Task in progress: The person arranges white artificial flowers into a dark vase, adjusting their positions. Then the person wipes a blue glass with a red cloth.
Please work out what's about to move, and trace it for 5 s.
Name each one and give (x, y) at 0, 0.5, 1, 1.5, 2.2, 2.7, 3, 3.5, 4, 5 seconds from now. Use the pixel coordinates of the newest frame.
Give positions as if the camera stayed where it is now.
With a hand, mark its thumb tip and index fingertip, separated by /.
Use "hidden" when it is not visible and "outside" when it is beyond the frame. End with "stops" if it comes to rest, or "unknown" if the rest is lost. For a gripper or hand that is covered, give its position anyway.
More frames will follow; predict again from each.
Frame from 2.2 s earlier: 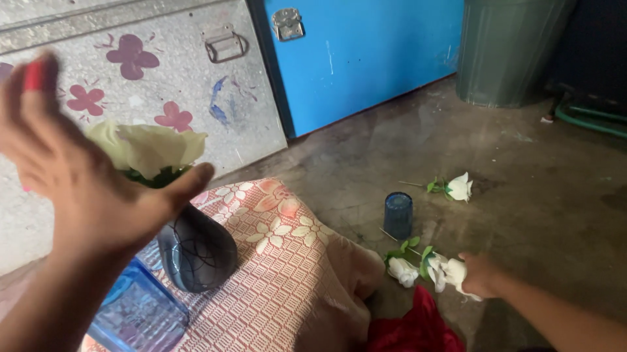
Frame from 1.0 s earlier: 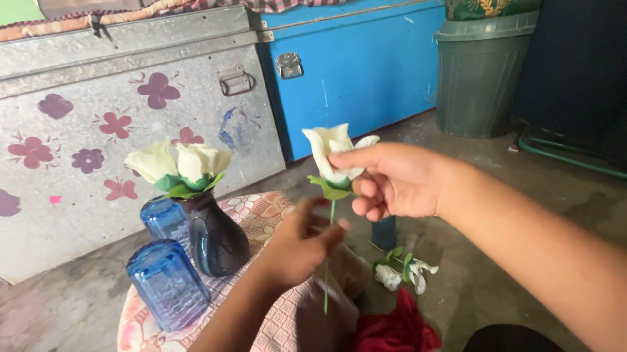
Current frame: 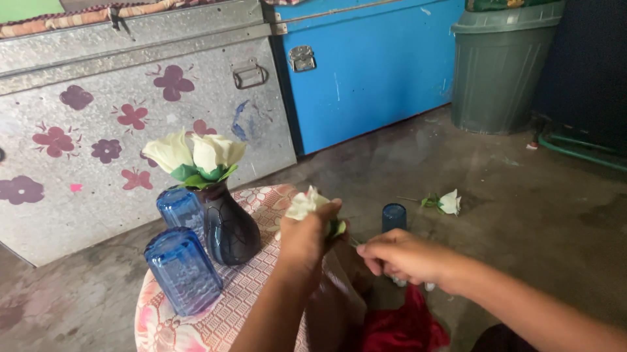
white artificial rose, full bloom: (313, 210) (364, 171) (370, 253) (338, 52) (291, 47) (227, 65) (197, 126) (205, 153) (187, 155) (218, 173)
dark vase: (229, 227) (229, 227) (229, 227) (229, 227) (229, 227) (229, 227) (229, 227) (229, 227) (229, 227) (240, 212)
left hand: (328, 203)/(329, 201) (290, 200)/(302, 197) (280, 205)/(295, 207) (245, 153)/(183, 129) (232, 163)/(210, 151) (224, 154)/(226, 153) (217, 160)/(219, 156) (203, 163)/(213, 148) (137, 145)/(206, 148) (158, 139)/(211, 143)
right hand: (360, 253)/(382, 274) (394, 211)/(384, 215) (399, 244)/(411, 239) (369, 118)/(364, 124) (260, 122)/(264, 117) (232, 139)/(231, 136) (200, 159)/(210, 149) (201, 186)/(218, 134) (195, 166)/(199, 161) (233, 235)/(243, 210)

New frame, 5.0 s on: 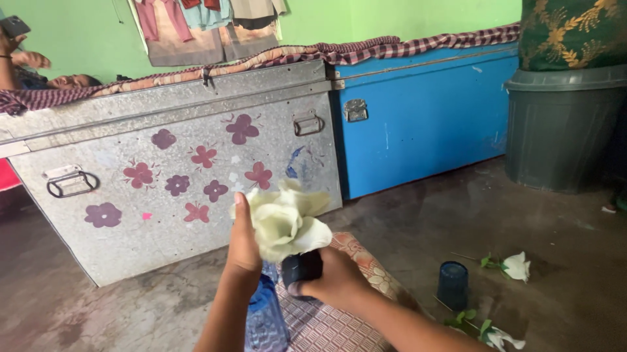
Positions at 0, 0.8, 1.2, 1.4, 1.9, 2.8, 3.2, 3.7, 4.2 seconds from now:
white artificial rose, full bloom: (284, 229) (290, 226) (290, 222) (290, 220) (297, 221) (268, 219) (254, 230) stops
white artificial rose, loose petals: (498, 336) (498, 336) (498, 336) (498, 336) (498, 336) (498, 336) (498, 336) (498, 336) outside
dark vase: (302, 270) (300, 285) (297, 284) (297, 283) (297, 276) stops
left hand: (237, 196)/(278, 198) (247, 200)/(271, 198) (256, 204)/(273, 202) (260, 204)/(266, 207) (289, 208)/(273, 198) (255, 202)/(199, 180) (425, 201)/(386, 166) (462, 277)/(430, 259) (453, 285)/(426, 271)
right hand: (294, 293)/(302, 265) (298, 319)/(306, 255) (298, 331)/(311, 260) (314, 310)/(328, 248) (299, 300)/(306, 257) (344, 254)/(362, 246) (449, 203)/(449, 218) (496, 334)/(496, 315) outside/(483, 344)

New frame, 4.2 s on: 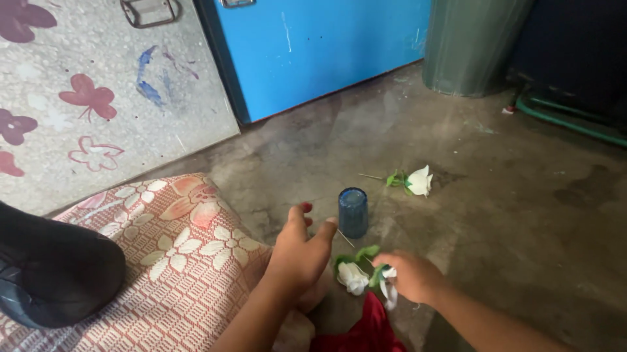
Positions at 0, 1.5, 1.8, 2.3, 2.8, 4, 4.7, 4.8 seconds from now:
white artificial rose, loose petals: (387, 282) hidden hidden hidden hidden outside hidden outside
left hand: (332, 220)/(305, 205) (10, 155)/(88, 161) outside outside outside outside outside outside
right hand: (390, 281)/(377, 265) (72, 256)/(68, 185) outside/(64, 167) outside outside outside outside outside

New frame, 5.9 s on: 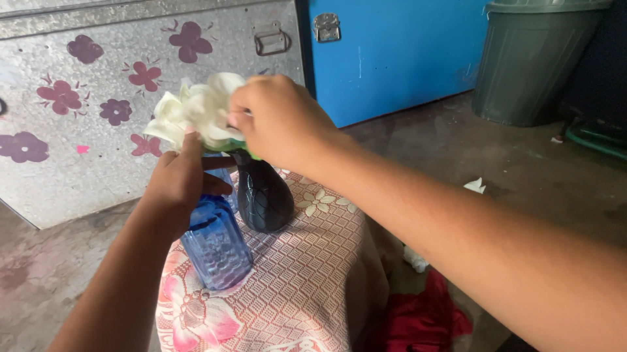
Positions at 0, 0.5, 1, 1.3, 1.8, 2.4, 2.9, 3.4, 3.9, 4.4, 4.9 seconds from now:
white artificial rose, loose petals: (218, 112) (230, 118) (239, 124) stops
white artificial rosebud: (415, 259) (415, 259) (415, 259) (415, 259) (415, 259) (415, 259) (415, 259) (412, 254) (416, 158) (367, 87) (431, 12)
left hand: (194, 132)/(224, 151) (196, 129)/(226, 152) (183, 110)/(210, 123) (144, 82)/(154, 110) (365, 84)/(310, 5) (481, 176)/(455, 188) (428, 206)/(415, 217) (421, 208)/(399, 213) (428, 174)/(410, 169) (385, 135)/(327, 78) (278, 191)/(185, 187)
right hand: (236, 119)/(242, 124) (259, 159)/(235, 132) (272, 159)/(255, 104) (321, 145)/(326, 83) (406, 144)/(420, 82) (497, 188)/(510, 157) (433, 242)/(433, 235) (414, 260)/(414, 256) (432, 140)/(423, 162) (385, 183)/(377, 204) (349, 92)/(336, 119)

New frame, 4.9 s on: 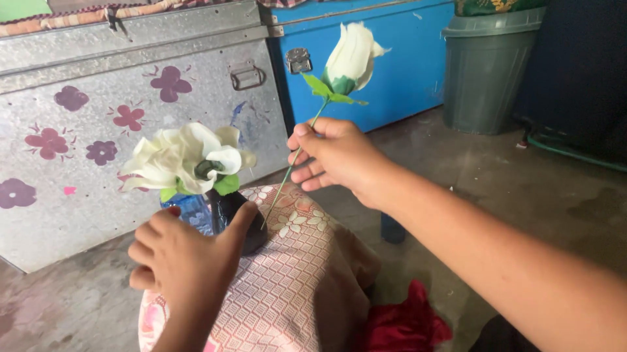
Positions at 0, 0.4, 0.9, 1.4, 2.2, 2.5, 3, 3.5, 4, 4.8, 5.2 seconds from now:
white artificial rose, loose petals: (209, 159) (209, 159) (200, 152) (209, 146) (204, 160) (206, 154) hidden hidden hidden hidden hidden
white artificial rosebud: (348, 66) (344, 66) (361, 81) (354, 58) (230, 103) (240, 117) (221, 130) (212, 145) (220, 117) (212, 139) (212, 139)
left hand: (250, 214)/(170, 217) (259, 184)/(207, 191) (227, 164)/(193, 165) (203, 157)/(196, 156) (205, 164)/(198, 156) (204, 159)/(197, 162) (207, 163)/(199, 156) (213, 168)/(202, 161) (206, 172)/(208, 160) (129, 159)/(118, 151) (240, 158)/(175, 134)
right hand: (298, 128)/(293, 149) (292, 132)/(292, 142) (308, 135)/(301, 151) (281, 96)/(271, 106) (225, 164)/(239, 164) (223, 186)/(242, 161) (213, 147)/(223, 114) (203, 164)/(220, 139) (214, 141)/(228, 115) (282, 113)/(296, 93) (346, 128)/(352, 133)

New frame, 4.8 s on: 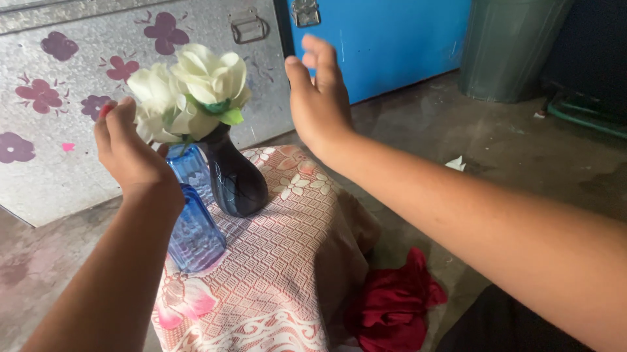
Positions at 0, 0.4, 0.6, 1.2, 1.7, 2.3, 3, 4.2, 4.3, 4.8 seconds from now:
white artificial rose, pointed petals: (456, 164) (456, 164) (456, 164) (456, 164) (456, 164) (456, 164) (456, 164) (484, 189) (491, 195) (499, 268)
left hand: (124, 106)/(112, 100) (245, 109)/(171, 75) (365, 136)/(325, 86) (451, 173)/(414, 148) (452, 199)/(421, 181) (497, 213)/(479, 192) (500, 227)/(473, 184) (490, 253)/(481, 226) (488, 252)/(479, 229) (483, 226)/(473, 195)
right hand: (292, 61)/(308, 40) (361, 83)/(367, 91) (387, 117)/(418, 111) (504, 163)/(543, 158) (502, 203)/(536, 190) (523, 264)/(538, 228) (491, 191)/(510, 197) (489, 199)/(488, 195) (494, 205)/(493, 198) (509, 267)/(497, 262)

